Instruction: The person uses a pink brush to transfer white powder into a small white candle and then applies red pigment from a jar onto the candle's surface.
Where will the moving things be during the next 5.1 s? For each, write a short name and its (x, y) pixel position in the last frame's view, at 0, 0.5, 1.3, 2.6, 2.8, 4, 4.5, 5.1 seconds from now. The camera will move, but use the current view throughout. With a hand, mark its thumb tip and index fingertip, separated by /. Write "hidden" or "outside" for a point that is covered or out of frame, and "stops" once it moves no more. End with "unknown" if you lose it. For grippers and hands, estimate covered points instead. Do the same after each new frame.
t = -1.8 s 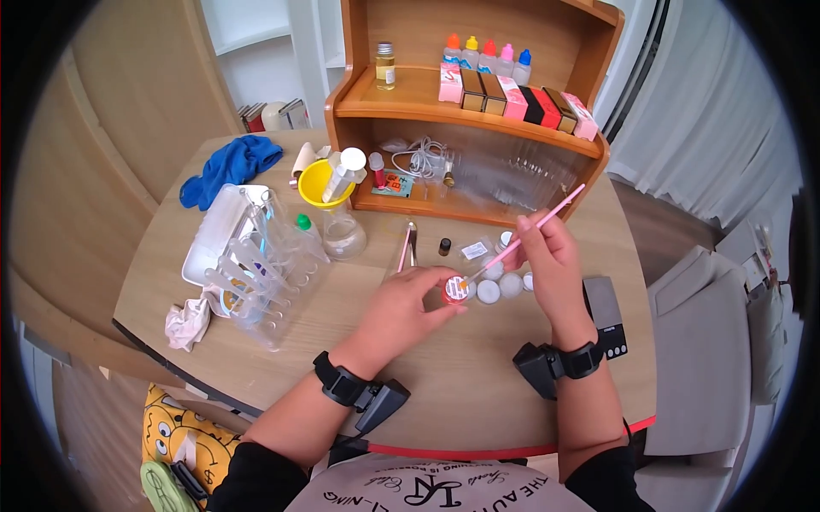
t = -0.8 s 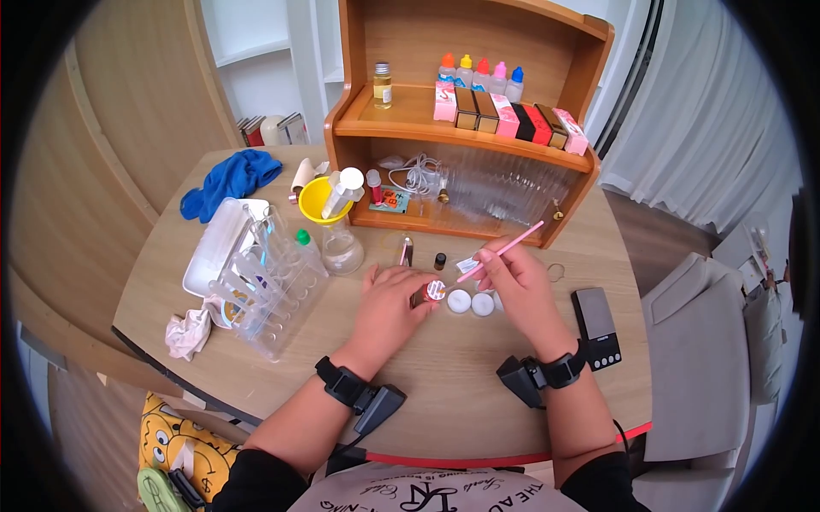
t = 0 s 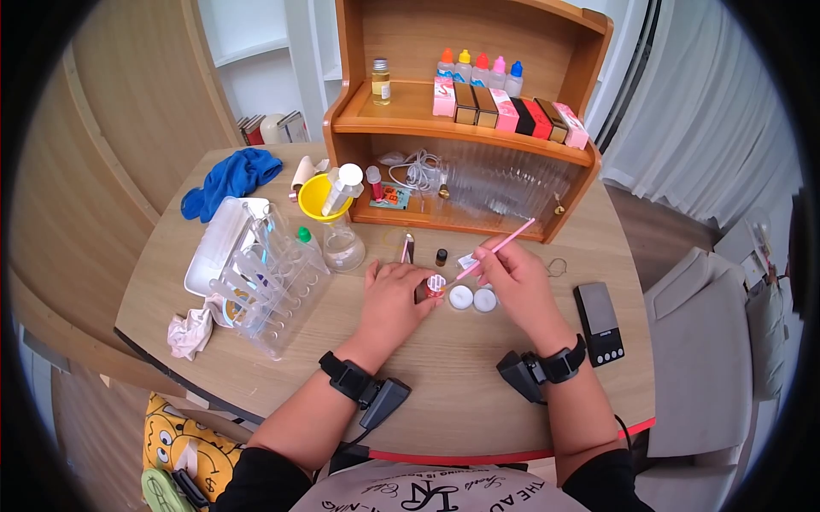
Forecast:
pink brush: (487, 256) (547, 230) (585, 235) (541, 243) (550, 246) (561, 309) (549, 307) (557, 301)
white tealight candle: (460, 297) (460, 297) (460, 297) (460, 298) (461, 293) (476, 324) stops
left hand: (437, 303)/(431, 276) (428, 294)/(418, 267) (419, 277)/(417, 272) (459, 312)/(459, 281) (461, 307)/(459, 283) (471, 342)/(479, 307) stops
right hand: (480, 254)/(477, 257) (533, 224)/(523, 226) (588, 220)/(572, 232) (534, 228)/(528, 242) (553, 228)/(543, 246) (582, 299)/(565, 301) (563, 298)/(549, 302) (579, 283)/(562, 292)

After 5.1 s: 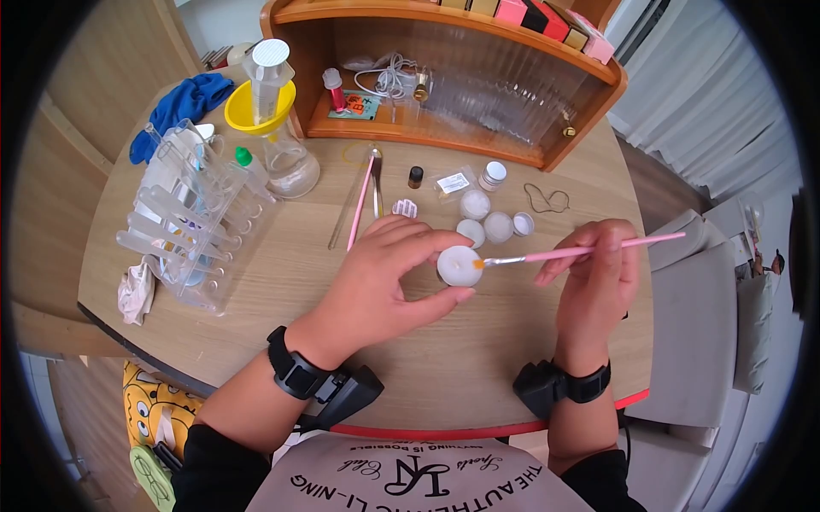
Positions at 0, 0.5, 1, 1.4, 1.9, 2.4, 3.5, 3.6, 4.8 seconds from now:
pink brush: (579, 251) (574, 246) (571, 239) (558, 230) (541, 227) (574, 210) (490, 185) (484, 173) (581, 203)
white tealight candle: (459, 266) (457, 266) (454, 264) (436, 262) (439, 257) (434, 244) (434, 245) (434, 244) hidden
clear round pot of white powder: (474, 205) (474, 205) (474, 205) (474, 205) (474, 205) (474, 205) (471, 205) (465, 201) (465, 298)
left hand: (453, 295)/(463, 246) (458, 298)/(460, 252) (459, 294)/(455, 247) (438, 279)/(442, 241) (432, 276)/(433, 231) (428, 266)/(437, 222) (430, 268)/(435, 224) (429, 267)/(433, 222) (456, 322)/(473, 279)
right hand: (612, 230)/(585, 239) (600, 225)/(573, 237) (594, 216)/(572, 229) (567, 210)/(551, 224) (539, 215)/(529, 221) (583, 201)/(570, 200) (464, 219)/(474, 194) (459, 214)/(468, 187) (602, 210)/(577, 193)

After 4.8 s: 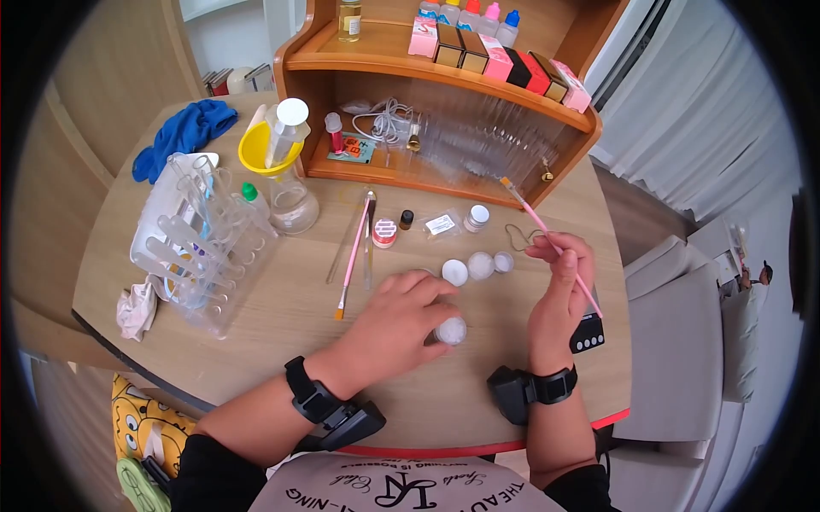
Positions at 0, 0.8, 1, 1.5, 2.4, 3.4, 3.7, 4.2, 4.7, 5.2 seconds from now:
pink brush: (552, 244) (525, 250) (515, 237) (496, 207) hidden (512, 284) (514, 281) (512, 259) (508, 256) (503, 259)
orange-red pigment jar with printed seal: (384, 233) (382, 233) (385, 233) (395, 244) (402, 275) (397, 281) (397, 277) (397, 281) (404, 257) (400, 250)
dark red pigment jar with silver lid: (477, 218) (477, 218) (477, 218) (472, 209) (472, 264) (450, 290) (450, 290) (451, 291) (444, 280) (437, 272)
left hand: (442, 350)/(457, 312) (383, 257)/(373, 213) (385, 260)/(374, 216) (391, 259)/(383, 229) (418, 301)/(396, 252) (373, 307)/(380, 233) (382, 303)/(382, 235) (428, 320)/(396, 255) (416, 292)/(401, 219) (404, 282)/(393, 216)
right hand: (570, 250)/(550, 235) (529, 255)/(527, 229) (511, 238)/(506, 219) (467, 224)/(475, 205) (481, 269)/(473, 255) (459, 287)/(446, 280) (454, 282)/(445, 282) (442, 265)/(466, 293) (441, 254)/(452, 284) (441, 264)/(453, 280)

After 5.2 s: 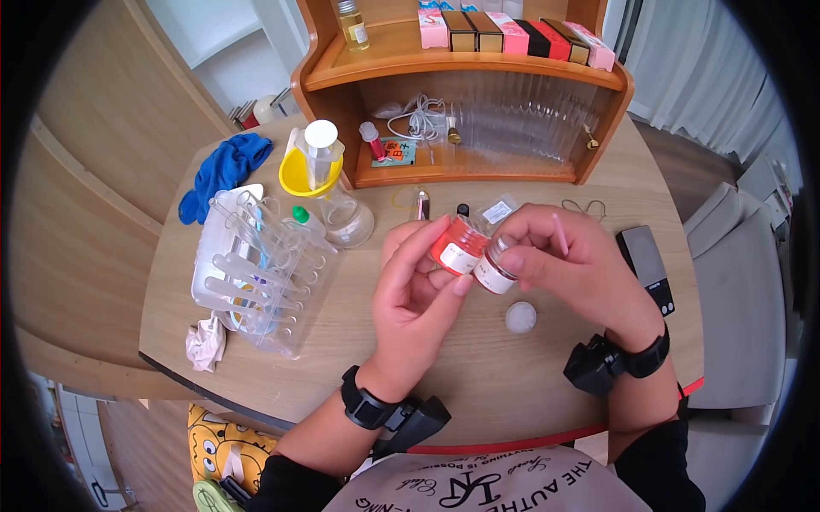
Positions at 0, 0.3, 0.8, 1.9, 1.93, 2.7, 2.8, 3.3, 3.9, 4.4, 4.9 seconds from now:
pink brush: (562, 242) (559, 244) (561, 248) (545, 258) (546, 259) (572, 244) (578, 241) (581, 232) (584, 236) stops
dark red pigment jar with silver lid: (498, 265) (500, 266) (500, 264) (493, 270) (493, 270) (507, 269) (509, 269) (517, 273) (559, 220) (564, 244) (559, 246)
left hand: (467, 279)/(445, 216) (472, 293)/(443, 222) (471, 288)/(442, 225) (459, 284)/(415, 220) (459, 285)/(416, 220) (455, 290)/(432, 226) (455, 289)/(434, 224) (411, 249)/(456, 218) (408, 255)/(451, 202) (410, 252)/(461, 223) (409, 249)/(459, 213)
right hand: (500, 257)/(516, 270) (500, 254)/(493, 257) (508, 250)/(486, 244) (501, 262)/(486, 251) (501, 263)/(487, 251) (507, 254)/(508, 247) (505, 253)/(507, 246) (502, 247)/(525, 252) (569, 170)/(535, 220) (559, 180)/(534, 245) (554, 186)/(525, 247)

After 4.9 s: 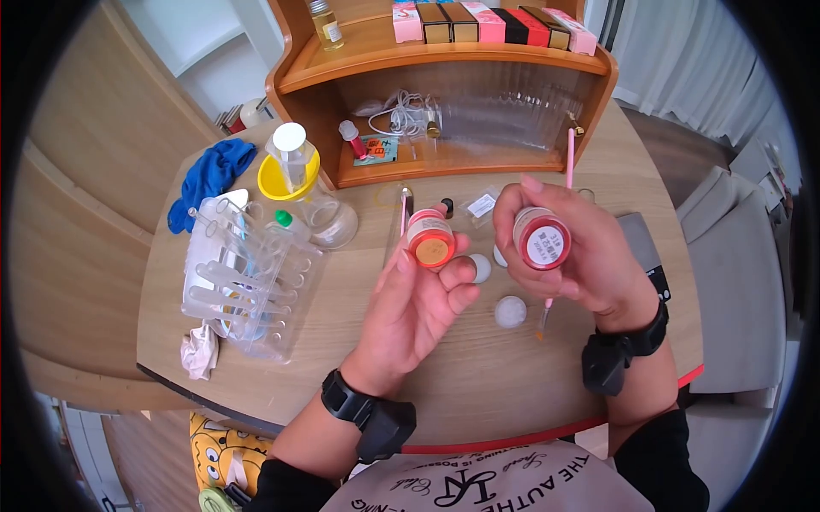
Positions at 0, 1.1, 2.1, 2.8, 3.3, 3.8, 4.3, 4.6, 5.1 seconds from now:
pink brush: (565, 233) (539, 177) (644, 403) (542, 388) (602, 236) (554, 221) (539, 232) (543, 234) (551, 230)
orange-red pigment jar with printed seal: (430, 239) (444, 245) (440, 251) stops
dark red pigment jar with silver lid: (542, 238) (525, 186) (532, 195) stops
left hand: (386, 249)/(438, 208) (451, 260)/(437, 230) (445, 265)/(439, 238) (448, 267)/(438, 243) stops
right hand: (534, 176)/(505, 241) (527, 184)/(538, 177) (560, 379)/(581, 363) (537, 377)/(552, 363) (610, 185)/(584, 225) (558, 221)/(551, 215) (553, 243)/(555, 236) (565, 245)/(562, 239) (573, 239)/(569, 233)

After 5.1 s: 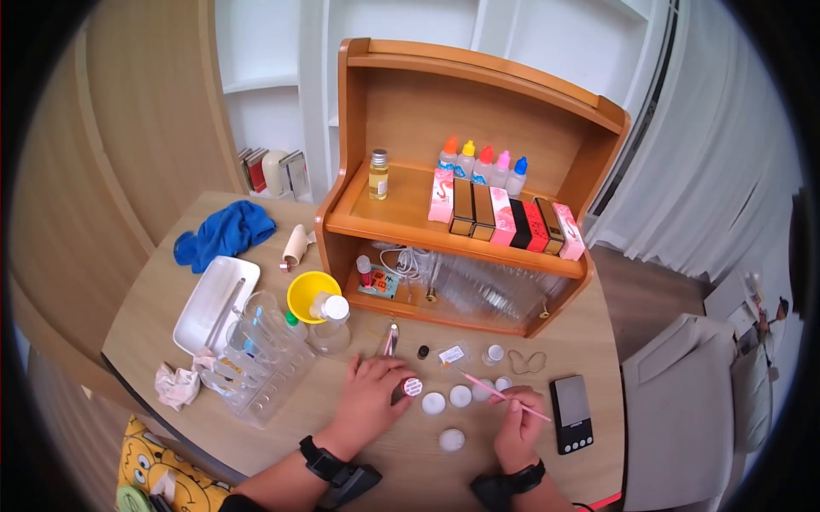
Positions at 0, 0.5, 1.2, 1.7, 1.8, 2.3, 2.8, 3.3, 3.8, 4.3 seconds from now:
pink brush: (497, 393) (508, 390) (498, 396) (498, 396) (495, 394) (504, 403) (486, 425) (496, 394) (505, 388) (506, 387)
orange-red pigment jar with printed seal: (411, 387) (411, 385) (408, 385) (410, 384) (410, 383) (413, 381) (424, 391) (424, 395) (429, 399) (430, 399)
left hand: (409, 401)/(410, 378) (418, 397)/(413, 377) (410, 396)/(408, 375) (409, 395)/(408, 374) (410, 394)/(408, 373) (413, 392)/(407, 373) (422, 403)/(422, 382) (424, 409)/(422, 384) (427, 413)/(429, 388) (428, 413)/(429, 388)
right hand: (511, 403)/(510, 397) (519, 402)/(515, 398) (508, 405)/(506, 402) (507, 407)/(506, 402) (505, 406)/(503, 400) (523, 415)/(516, 405) (507, 434)/(499, 425) (533, 388)/(515, 389) (544, 380)/(523, 383) (542, 380)/(523, 383)

